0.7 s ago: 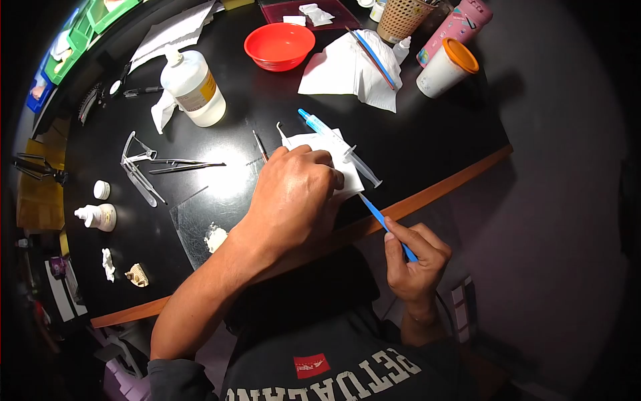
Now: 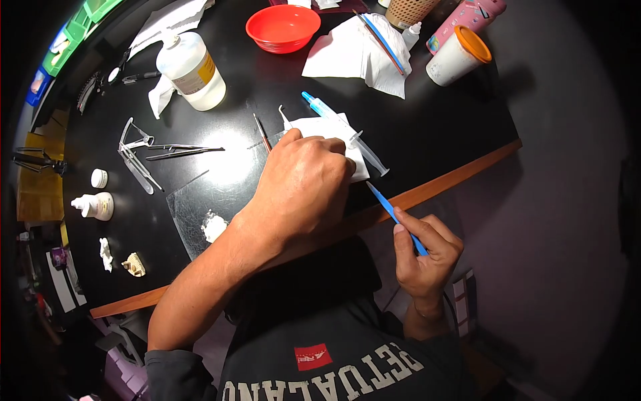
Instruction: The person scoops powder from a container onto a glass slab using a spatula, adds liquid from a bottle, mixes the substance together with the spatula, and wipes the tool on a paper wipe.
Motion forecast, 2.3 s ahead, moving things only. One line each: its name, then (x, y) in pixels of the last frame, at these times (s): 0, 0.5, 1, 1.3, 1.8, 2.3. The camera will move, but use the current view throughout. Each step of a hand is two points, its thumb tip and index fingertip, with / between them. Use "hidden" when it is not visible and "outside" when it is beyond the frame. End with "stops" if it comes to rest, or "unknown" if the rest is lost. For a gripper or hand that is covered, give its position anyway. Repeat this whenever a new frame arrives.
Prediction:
blue plastic spatula: (397, 218) (389, 216) (376, 206) (377, 205) (414, 219) (348, 176)
left hand: (337, 186)/(331, 181) (337, 179)/(339, 174) (323, 194)/(344, 168) (314, 228)/(349, 174) (319, 239)/(348, 171) (267, 302)/(295, 259)
right hand: (399, 226)/(397, 206) (392, 224)/(389, 202) (376, 210)/(374, 189) (377, 208)/(372, 188) (426, 231)/(420, 211) (358, 187)/(355, 172)

